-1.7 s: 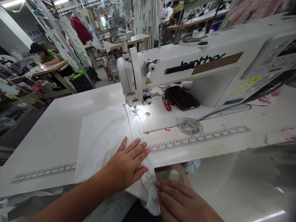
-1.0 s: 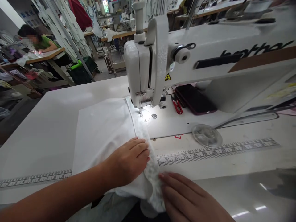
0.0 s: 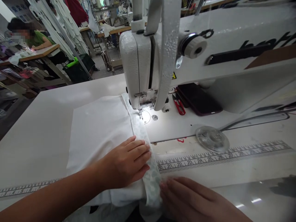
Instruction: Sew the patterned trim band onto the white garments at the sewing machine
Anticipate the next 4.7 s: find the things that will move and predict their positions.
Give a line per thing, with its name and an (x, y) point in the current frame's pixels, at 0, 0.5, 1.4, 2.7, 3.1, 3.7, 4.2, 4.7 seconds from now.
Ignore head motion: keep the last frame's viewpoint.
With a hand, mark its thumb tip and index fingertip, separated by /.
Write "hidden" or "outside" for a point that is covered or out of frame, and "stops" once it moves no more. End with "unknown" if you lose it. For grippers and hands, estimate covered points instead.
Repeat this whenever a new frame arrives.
white garment with patterned trim band: (109, 137) (116, 150) (114, 131) (108, 152) (106, 156) (104, 165) (103, 161) (106, 149)
left hand: (147, 166)/(152, 156) (137, 128)/(140, 128) (130, 149)/(138, 144) (134, 192)/(124, 204) (130, 207)/(132, 216) (123, 205)/(129, 211) (125, 209)/(131, 213) (136, 199)/(130, 191)
right hand: (172, 199)/(156, 197) (157, 165)/(148, 159) (149, 171)/(146, 154) (140, 188)/(138, 179) unknown

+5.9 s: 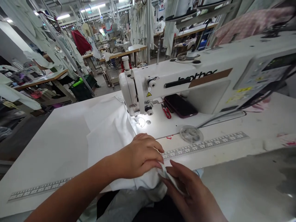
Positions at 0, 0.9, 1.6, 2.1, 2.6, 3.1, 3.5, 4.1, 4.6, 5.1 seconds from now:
white garment with patterned trim band: (116, 139) (116, 137) (113, 145) (113, 145) (116, 147) (117, 135) (116, 126) (115, 121) (119, 135) (119, 140)
left hand: (162, 164)/(165, 166) (160, 173)/(155, 162) (125, 143)/(127, 137) (146, 155)/(143, 141) (152, 175)/(152, 179) (141, 148)/(143, 151) (136, 131)/(139, 132) (134, 123)/(137, 126) stops
right hand: (165, 179)/(165, 163) (164, 172)/(157, 171) (156, 189)/(149, 181) (160, 188)/(153, 182) (159, 180)/(154, 177) (152, 151)/(145, 147) (144, 135)/(142, 133) (143, 134)/(140, 132) (143, 134)/(142, 133) (142, 133)/(141, 130)

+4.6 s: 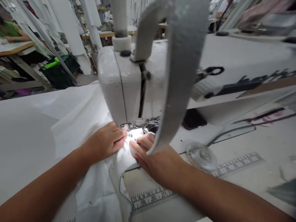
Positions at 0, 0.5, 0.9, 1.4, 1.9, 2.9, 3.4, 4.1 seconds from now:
white garment with patterned trim band: (99, 157) (99, 166) (95, 175) (100, 157) (102, 150) (102, 159) (104, 157) (106, 157)
left hand: (123, 137)/(125, 138) (124, 137)/(127, 135) (123, 144)/(128, 137) (132, 159)/(133, 145) (133, 158)/(134, 143) (129, 150)/(130, 151) (128, 149)/(132, 143) (123, 147)/(130, 142)
right hand: (136, 154)/(134, 151) (135, 152)/(132, 146) (142, 168)/(132, 157) (147, 149)/(140, 142) (151, 145)/(145, 141) (144, 152)/(136, 150) (137, 133)/(141, 135) (141, 131)/(144, 135)

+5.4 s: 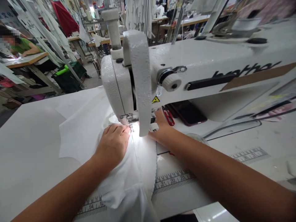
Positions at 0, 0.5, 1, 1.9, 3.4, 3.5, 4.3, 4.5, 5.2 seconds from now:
white garment with patterned trim band: (113, 151) (113, 154) (106, 158) (76, 181) outside outside outside outside outside
left hand: (127, 135)/(130, 130) (127, 134)/(130, 129) (121, 147)/(128, 136) (99, 198)/(106, 180) unknown

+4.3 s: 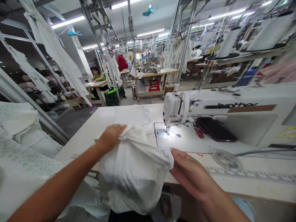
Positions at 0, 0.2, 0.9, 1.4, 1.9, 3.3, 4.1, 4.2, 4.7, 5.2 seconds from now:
white garment with patterned trim band: (134, 163) (132, 154) (130, 153) (134, 152) (132, 147) (135, 145) (134, 149) (134, 148) (129, 145) (120, 118)
left hand: (124, 136)/(126, 127) (126, 117)/(128, 109) (132, 148)/(133, 137) (135, 140)/(138, 135) (134, 156)/(137, 156) (140, 156)/(141, 155) (139, 144)/(147, 145) (140, 146)/(148, 146) (146, 173)/(142, 155) (104, 114)/(113, 109)
right hand: (171, 149)/(166, 159) (164, 165)/(159, 177) (146, 155)/(141, 152) (138, 152)/(135, 153) (138, 150)/(135, 154) (141, 169)/(151, 172) (156, 164)/(154, 159) (160, 153)/(154, 145) (146, 128)/(147, 129) (147, 115)/(136, 112)

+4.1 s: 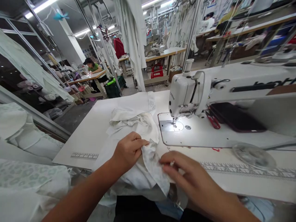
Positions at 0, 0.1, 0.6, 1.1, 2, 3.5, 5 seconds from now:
white garment with patterned trim band: (134, 148) (135, 147) (129, 143) (116, 113) (133, 124) (138, 124) (137, 124)
left hand: (140, 143)/(149, 143) (142, 145)/(151, 145) (150, 172)/(145, 153) (97, 110)/(107, 102) (170, 122)/(171, 123) (174, 132)/(173, 137) (179, 129)/(173, 130)
right hand: (162, 167)/(159, 161) (166, 154)/(158, 143) (148, 123)/(149, 124) (147, 108)/(133, 105) (186, 142)/(182, 132) (184, 138)/(179, 136) (183, 127)/(181, 131)

